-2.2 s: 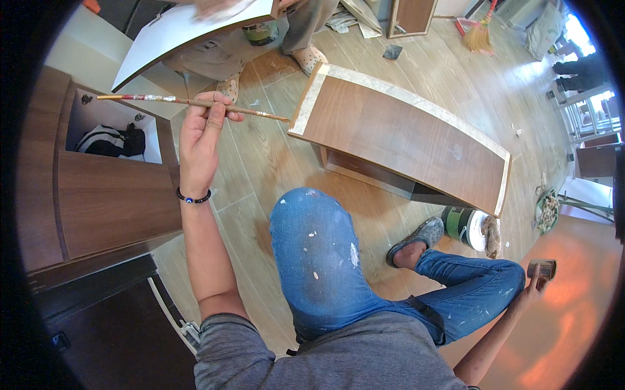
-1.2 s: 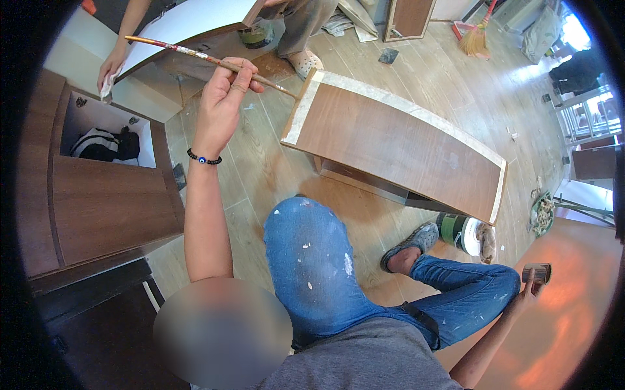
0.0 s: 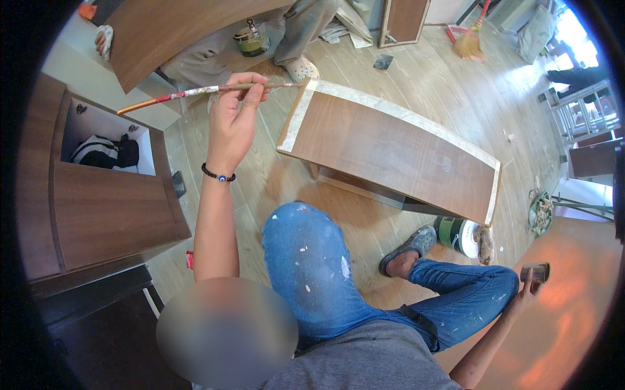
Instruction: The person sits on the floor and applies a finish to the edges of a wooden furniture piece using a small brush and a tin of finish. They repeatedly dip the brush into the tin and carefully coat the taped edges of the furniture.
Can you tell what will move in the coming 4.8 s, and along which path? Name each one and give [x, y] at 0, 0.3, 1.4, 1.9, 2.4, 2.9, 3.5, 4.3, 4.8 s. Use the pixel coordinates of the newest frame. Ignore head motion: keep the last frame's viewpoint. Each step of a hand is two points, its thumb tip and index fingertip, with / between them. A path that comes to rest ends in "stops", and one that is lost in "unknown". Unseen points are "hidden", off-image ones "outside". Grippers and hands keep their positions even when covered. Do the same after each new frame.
thin paintbrush with red and orange handle: [217, 89] [204, 121] [174, 108] [226, 116] [235, 112] [228, 118] [218, 133] [197, 157] [392, 251]
small brown-stained metal tin of finish: [534, 273] [534, 273] [566, 197] [502, 185] [491, 188] [497, 191] [491, 189] [465, 159] [474, 148]
left hand: [259, 85]/[265, 82] [248, 114]/[253, 111] [242, 76]/[237, 70] [275, 93]/[269, 86] [281, 95]/[275, 92] [274, 101]/[270, 100] [264, 116]/[261, 117] [236, 136]/[239, 137] [406, 218]/[412, 192]
right hand: [532, 272]/[536, 268] [532, 272]/[536, 268] [542, 213]/[560, 186] [481, 209]/[507, 168] [475, 209]/[502, 168] [480, 211]/[508, 173] [473, 210]/[501, 169] [452, 184]/[475, 139] [469, 164]/[492, 125]

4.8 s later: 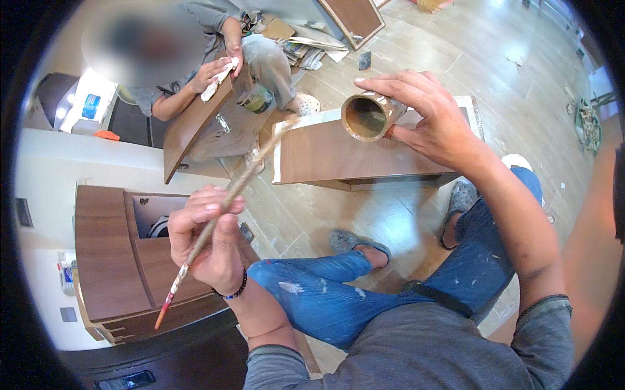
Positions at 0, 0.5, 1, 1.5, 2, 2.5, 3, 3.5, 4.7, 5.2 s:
thin paintbrush with red and orange handle: [210, 229] [345, 173] [373, 153] [268, 110] [273, 109] [257, 113] [243, 131] [246, 130] [213, 147] [220, 149]
small brown-stained metal tin of finish: [372, 114] [422, 109] [439, 109] [415, 81] [385, 91] [412, 85] [433, 73] [440, 77] [436, 80] [434, 80]
left hand: [232, 213]/[216, 201] [390, 150]/[390, 133] [415, 143]/[418, 127] [298, 97]/[306, 88] [269, 104]/[282, 98] [246, 112]/[254, 107] [252, 121]/[257, 123] [258, 119]/[261, 123] [242, 129]/[240, 135] [250, 130]/[248, 135]
right hand: [390, 129]/[365, 84] [436, 119]/[417, 76] [453, 119]/[439, 79] [418, 109]/[417, 56] [389, 115]/[385, 61] [413, 114]/[412, 60] [427, 104]/[434, 55] [429, 111]/[438, 59] stops

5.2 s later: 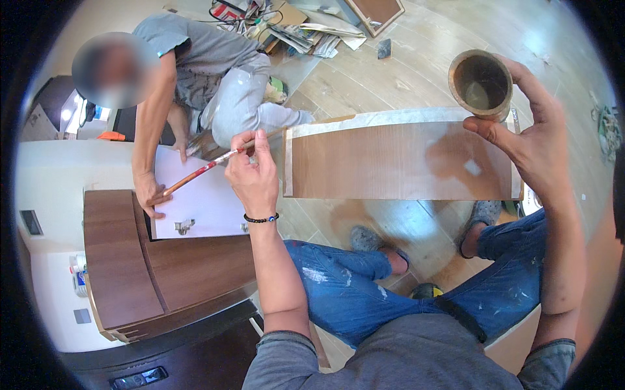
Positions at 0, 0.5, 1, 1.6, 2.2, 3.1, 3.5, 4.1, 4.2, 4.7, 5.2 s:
thin paintbrush with red and orange handle: [229, 154] [238, 145] [226, 150] [253, 138] [266, 130] [262, 132] [232, 144] [253, 146] [260, 145] [284, 139] [308, 116]
small brown-stained metal tin of finish: [481, 86] [480, 86] [479, 90] [474, 92] [482, 94] [480, 95] [478, 95] [485, 98] [483, 97] [487, 100] [505, 102]
left hand: [263, 131]/[261, 137] [255, 127]/[263, 130] [242, 130]/[248, 133] [269, 123]/[275, 124] [279, 115]/[284, 118] [279, 117]/[284, 122] [245, 128]/[250, 133] [274, 129]/[269, 136] [279, 129]/[275, 135] [322, 120]/[315, 125] [355, 101]/[354, 108]
right hand: [475, 125]/[486, 63] [476, 123]/[486, 62] [476, 127]/[483, 65] [472, 130]/[481, 69] [478, 134]/[488, 70] [477, 133]/[485, 71] [476, 132]/[484, 72] [480, 135]/[492, 74] [481, 135]/[492, 75] [484, 138]/[494, 75] [499, 137]/[512, 78]

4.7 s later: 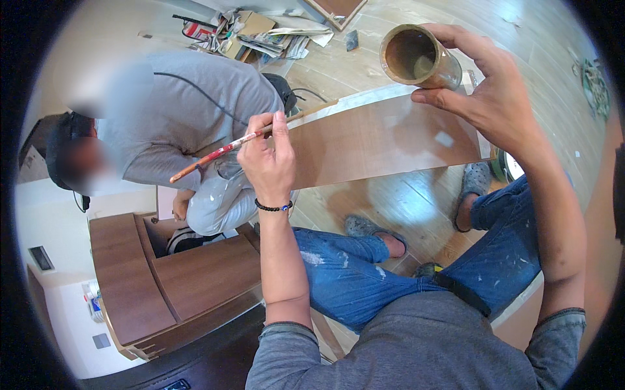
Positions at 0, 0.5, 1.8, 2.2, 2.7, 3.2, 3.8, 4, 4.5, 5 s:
thin paintbrush with red and orange handle: [249, 137] [264, 113] [255, 114] [234, 129] [208, 156] [221, 162] [326, 197] [298, 184] [254, 143] [264, 153]
small brown-stained metal tin of finish: [420, 58] [441, 55] [426, 47] [420, 48] [405, 59] [416, 56] [402, 101] [386, 103] [389, 94] [395, 91]
left hand: [279, 114]/[276, 121] [303, 91]/[306, 98] [273, 99]/[280, 102] [249, 114]/[257, 117] [220, 139]/[227, 141] [217, 153]/[218, 147] [365, 152]/[364, 143] [351, 146]/[344, 140] [277, 130]/[277, 123] [272, 142]/[278, 132]
right hand: [427, 96]/[421, 33] [445, 91]/[443, 31] [432, 80]/[427, 24] [426, 83]/[420, 22] [412, 90]/[405, 32] [423, 82]/[408, 31] [430, 104]/[385, 76] [415, 104]/[368, 81] [414, 108]/[374, 68] [419, 105]/[384, 59]

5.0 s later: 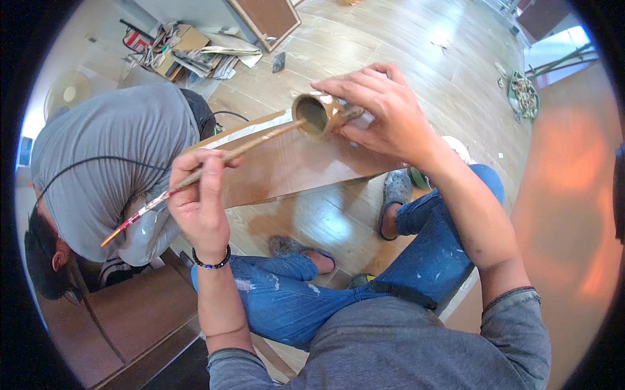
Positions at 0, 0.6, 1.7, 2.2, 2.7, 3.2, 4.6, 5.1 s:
thin paintbrush with red and orange handle: [198, 175] [256, 115] [287, 92] [301, 90] [270, 114] [283, 107] [234, 102] [221, 154]
small brown-stained metal tin of finish: [325, 113] [413, 16] [419, 13] [407, 16] [403, 11] [398, 7] [401, 10] [394, 15]
left hand: [206, 163]/[212, 153] [280, 105]/[280, 101] [323, 85]/[319, 84] [340, 86]/[337, 86] [310, 103]/[306, 94] [325, 98]/[320, 91] [268, 92]/[266, 97] [262, 128]/[259, 121]
right hand: [346, 126]/[318, 83] [404, 24]/outside [418, 27]/[427, 0] [407, 29]/[415, 4] [403, 25]/[407, 2] [394, 16]/outside [400, 23]/outside [392, 27]/[394, 4]

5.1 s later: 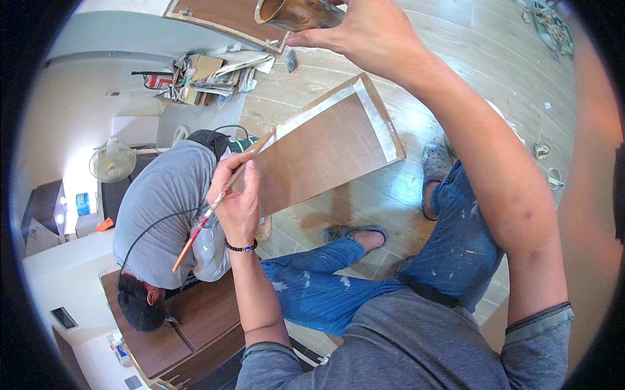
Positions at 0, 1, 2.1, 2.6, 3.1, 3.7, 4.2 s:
thin paintbrush with red and orange handle: [223, 194] [230, 186] [235, 175] [226, 167] [259, 121] [246, 131] [224, 145]
left hand: [250, 162]/[247, 156] [257, 153]/[255, 147] [266, 144]/[265, 138] [259, 134]/[258, 130] [296, 96]/[297, 93] [280, 108]/[281, 108] [252, 126]/[253, 126]

